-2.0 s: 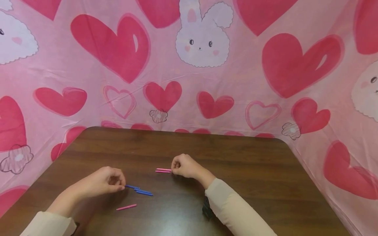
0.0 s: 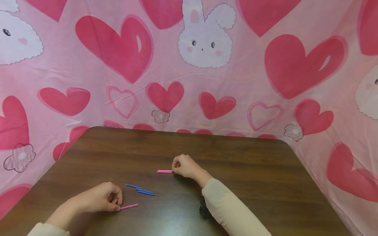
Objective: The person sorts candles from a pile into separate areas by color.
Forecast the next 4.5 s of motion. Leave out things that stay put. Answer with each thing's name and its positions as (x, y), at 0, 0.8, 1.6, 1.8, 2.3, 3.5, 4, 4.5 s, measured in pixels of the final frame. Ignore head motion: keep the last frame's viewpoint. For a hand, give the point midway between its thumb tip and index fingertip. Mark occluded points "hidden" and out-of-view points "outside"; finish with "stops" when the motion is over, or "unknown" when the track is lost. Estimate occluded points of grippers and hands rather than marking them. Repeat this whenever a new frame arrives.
pink candle: (129, 206) (129, 207) (126, 206) (125, 203) (124, 192) (151, 165) (161, 165) (165, 167)
left hand: (117, 211) (116, 211) (112, 211) (110, 209) (111, 198) (141, 169) (152, 168) (155, 170)
right hand: (173, 172) (167, 178) (167, 188) (165, 192) (159, 198) (152, 200) stops

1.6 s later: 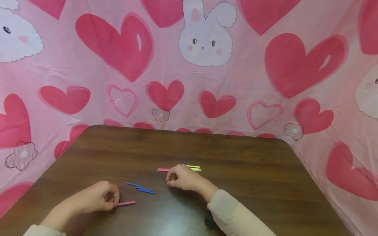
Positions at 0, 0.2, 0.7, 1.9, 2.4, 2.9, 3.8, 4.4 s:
pink candle: (126, 204) (125, 201) (125, 191) (152, 164) (161, 164) (165, 165) stops
left hand: (112, 209) (111, 207) (111, 196) (142, 167) (152, 167) (155, 168) (156, 168) (151, 168)
right hand: (167, 187) (165, 190) (159, 196) (153, 198) stops

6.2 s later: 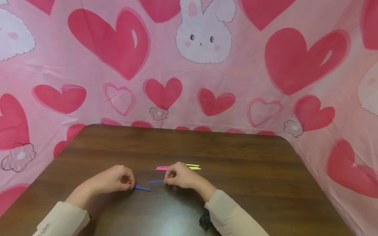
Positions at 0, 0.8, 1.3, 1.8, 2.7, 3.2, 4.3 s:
blue candle: (157, 182) (168, 165) (171, 161) stops
blue candle: (142, 189) (143, 190) (144, 190) (143, 191) (142, 191) (141, 192) (131, 192)
left hand: (130, 190) (132, 191) (133, 191) (133, 193) (131, 193) (129, 195) (118, 197)
right hand: (165, 185) (175, 169) (178, 164) (178, 160) stops

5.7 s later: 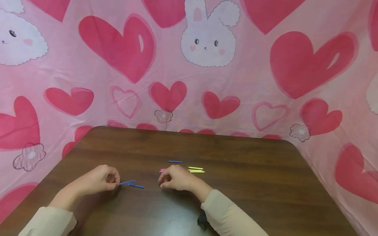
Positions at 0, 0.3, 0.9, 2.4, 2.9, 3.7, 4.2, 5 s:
blue candle: (127, 183) (130, 171) (142, 164) (168, 156) (171, 158) (174, 159) stops
left hand: (115, 188) (120, 176) (133, 167) (158, 158) (161, 159) (164, 160) stops
right hand: (159, 188) (153, 189) (145, 191) (141, 191) (143, 191) stops

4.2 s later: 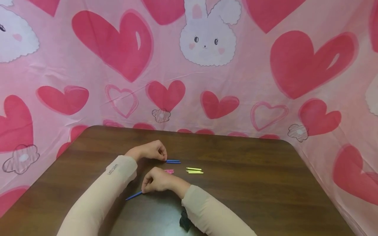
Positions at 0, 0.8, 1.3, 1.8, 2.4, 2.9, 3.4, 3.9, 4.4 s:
blue candle: (134, 196) (135, 193) (140, 192) (152, 187) (166, 176) (173, 165) (175, 158) stops
left hand: (164, 161) (163, 161) (158, 160) (148, 160) (131, 169) (124, 177) (115, 184) (109, 187) (104, 179)
right hand: (142, 194) (143, 191) (149, 191) (161, 187) (174, 176) (180, 166) (182, 161) stops

